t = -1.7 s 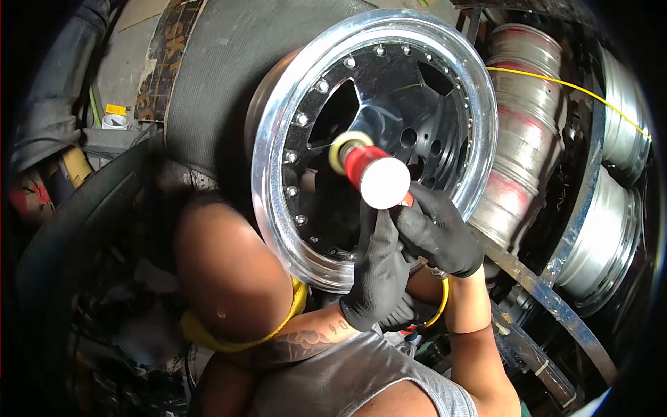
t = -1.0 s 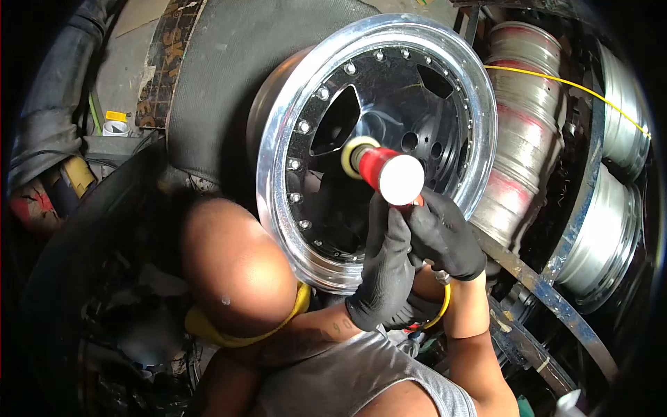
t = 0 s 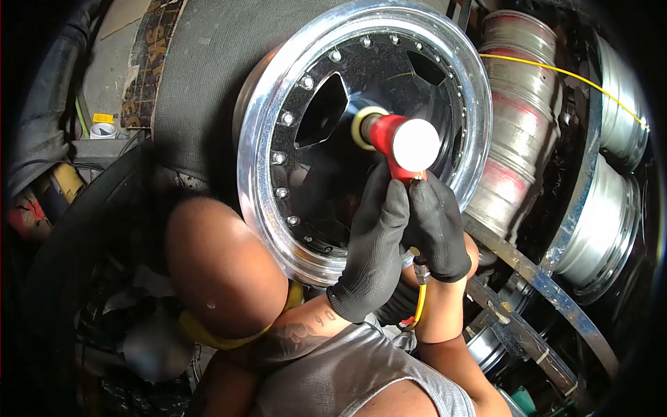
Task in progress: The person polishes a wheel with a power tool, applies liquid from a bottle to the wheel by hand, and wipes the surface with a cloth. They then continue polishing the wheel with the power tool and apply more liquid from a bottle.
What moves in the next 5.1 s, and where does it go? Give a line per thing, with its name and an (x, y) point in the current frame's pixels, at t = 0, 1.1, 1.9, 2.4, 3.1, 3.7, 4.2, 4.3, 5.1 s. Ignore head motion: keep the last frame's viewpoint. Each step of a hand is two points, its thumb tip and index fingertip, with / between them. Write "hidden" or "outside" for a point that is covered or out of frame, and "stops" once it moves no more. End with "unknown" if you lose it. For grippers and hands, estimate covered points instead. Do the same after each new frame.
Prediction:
red pneumatic polisher: (403, 145) (381, 180) (378, 162) (406, 133) (384, 161) (415, 153) (384, 193) (396, 172) (423, 153)
left hand: (384, 183)/(400, 160) (377, 218)/(383, 192) (364, 199)/(370, 179) (388, 175)/(402, 160) (364, 199)/(371, 180) (401, 204)/(393, 166) (375, 243)/(366, 204) (381, 224)/(375, 181) (402, 193)/(396, 162)
right hand: (405, 180)/(391, 170) (386, 216)/(372, 196) (384, 201)/(371, 186) (405, 175)/(384, 166) (384, 199)/(363, 190) (411, 193)/(391, 187) (391, 227)/(369, 215) (396, 210)/(375, 203) (419, 185)/(392, 190)

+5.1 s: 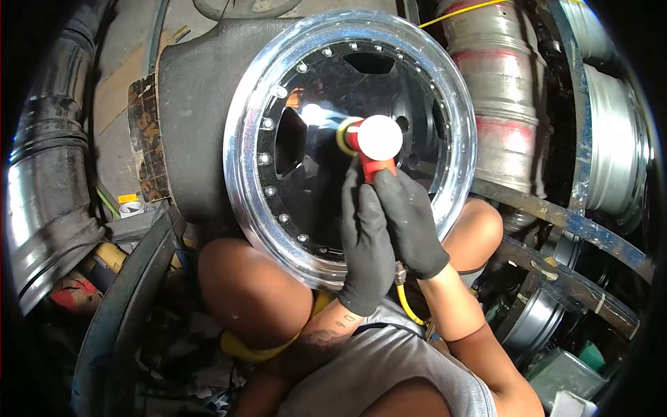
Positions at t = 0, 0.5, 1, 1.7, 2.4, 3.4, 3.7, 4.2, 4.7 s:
red pneumatic polisher: (376, 144) (382, 141) (355, 144) (347, 174) (370, 181) (399, 164) (379, 156) (366, 151) (380, 168)
left hand: (360, 188)/(362, 160) (369, 183)/(366, 158) (348, 194)/(347, 164) (339, 217)/(347, 191) (362, 220)/(377, 211) (390, 197)/(395, 184) (373, 196)/(372, 175) (359, 197)/(364, 176) (378, 210)/(377, 186)
right hand: (379, 175)/(364, 187) (384, 171)/(369, 184) (363, 180)/(349, 188) (360, 204)/(344, 215) (375, 229)/(365, 217) (404, 196)/(383, 205) (392, 185)/(371, 200) (382, 183)/(358, 200) (391, 199)/(370, 203)

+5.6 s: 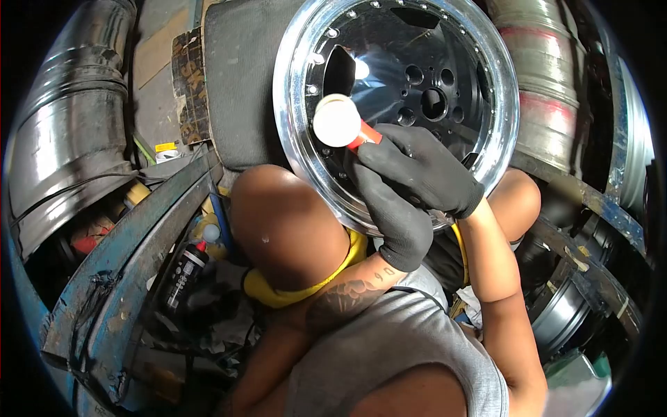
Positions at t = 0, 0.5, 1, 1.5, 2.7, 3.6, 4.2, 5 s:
red pneumatic polisher: (346, 126) (377, 125) (428, 125) (387, 106) (423, 101) (431, 98) (417, 79) (391, 46)
left hand: (380, 158)/(399, 154) (391, 158)/(408, 156) (420, 160)/(428, 145) (389, 145)/(402, 131) (412, 136)/(433, 132) (419, 123)/(437, 118) (401, 98)/(422, 103) (401, 84)/(394, 72)
right hand: (368, 157)/(369, 159) (391, 155)/(391, 157) (434, 154)/(420, 157) (398, 133)/(395, 142) (431, 123)/(418, 137) (441, 118)/(425, 123) (425, 103)/(413, 114) (407, 65)/(398, 81)

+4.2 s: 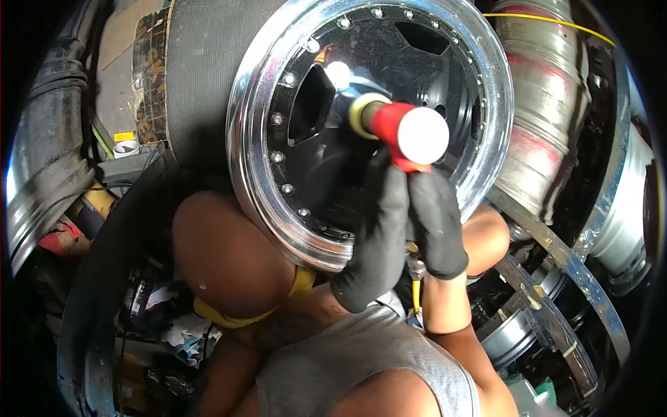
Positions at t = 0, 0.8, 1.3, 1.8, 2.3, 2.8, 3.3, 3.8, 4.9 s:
red pneumatic polisher: (409, 134) (386, 89) (405, 82) (428, 56) (448, 37) (457, 100) (461, 110) (466, 133) (498, 108)
left hand: (384, 161)/(406, 160) (388, 150)/(382, 114) (417, 152)/(389, 109) (448, 153)/(407, 83) (461, 143)/(422, 70) (459, 201)/(433, 109) (457, 200)/(439, 123) (469, 234)/(468, 186) (494, 218)/(489, 145)
right hand: (411, 173)/(392, 175) (402, 132)/(384, 139) (423, 114)/(396, 125) (450, 86)/(417, 110) (473, 62)/(443, 92) (474, 126)/(444, 140) (484, 135)/(455, 157) (484, 154)/(453, 167) (508, 133)/(483, 145)

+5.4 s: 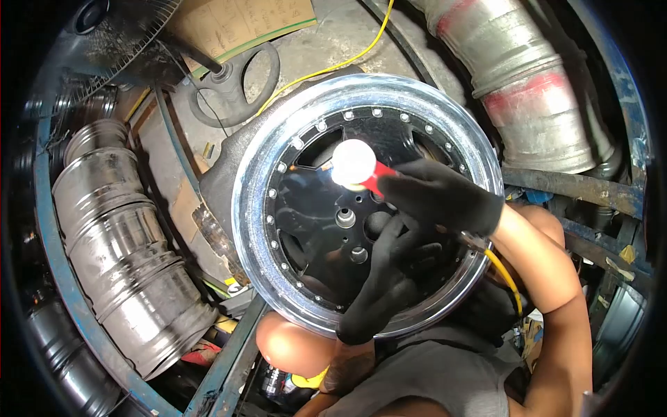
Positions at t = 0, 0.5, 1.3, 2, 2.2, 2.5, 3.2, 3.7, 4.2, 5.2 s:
red pneumatic polisher: (362, 170) (329, 173) (374, 185) (380, 119) (373, 138) (370, 118) (424, 159) (423, 189) (441, 233) (469, 207)
left hand: (389, 254)/(394, 209) (333, 263)/(376, 227) (383, 254)/(413, 230) (416, 259)/(438, 250) (418, 260)/(440, 248) (425, 270)/(446, 255) (424, 269)/(448, 262) (423, 273)/(445, 267) (339, 191)/(350, 176) (252, 213)/(251, 188)
right hand: (382, 182)/(390, 213) (342, 201)/(371, 221) (388, 198)/(396, 223) (401, 137)/(411, 169) (390, 148)/(404, 176) (389, 131)/(401, 167) (439, 170)/(450, 199) (455, 221)/(441, 204) (456, 305)/(446, 276) (479, 248)/(463, 255)

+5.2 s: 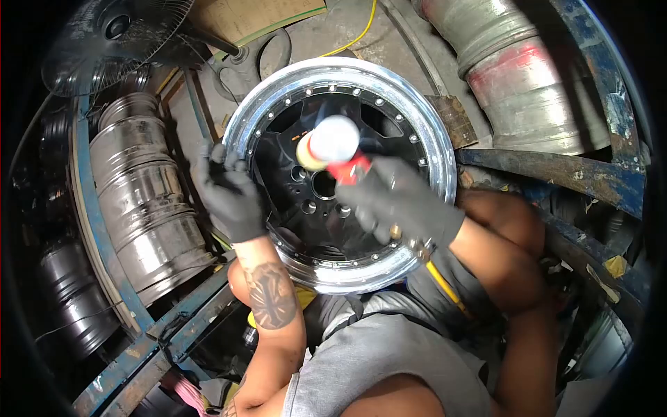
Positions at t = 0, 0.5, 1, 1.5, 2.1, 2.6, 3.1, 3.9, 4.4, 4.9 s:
red pneumatic polisher: (337, 151) (324, 174) (339, 180) (338, 187) (366, 183) (393, 181) (369, 200) (414, 202) (380, 202) (379, 226)
left hand: (208, 155)/(211, 141) (364, 224)/(332, 195) (386, 231)/(375, 201) (393, 256)/(398, 232) (391, 249)/(394, 223) (415, 235)/(386, 200) (397, 252)/(372, 219) (417, 250)/(405, 207) (402, 263)/(380, 226) (400, 280)/(372, 235)
right hand: (335, 184)/(345, 197) (330, 202)/(351, 200) (348, 205)/(362, 203) (350, 214)/(362, 208) (368, 212)/(375, 207) (398, 211)/(392, 204) (382, 228)/(385, 219) (398, 229)/(396, 222) (383, 224)/(379, 228) (390, 243)/(386, 246)

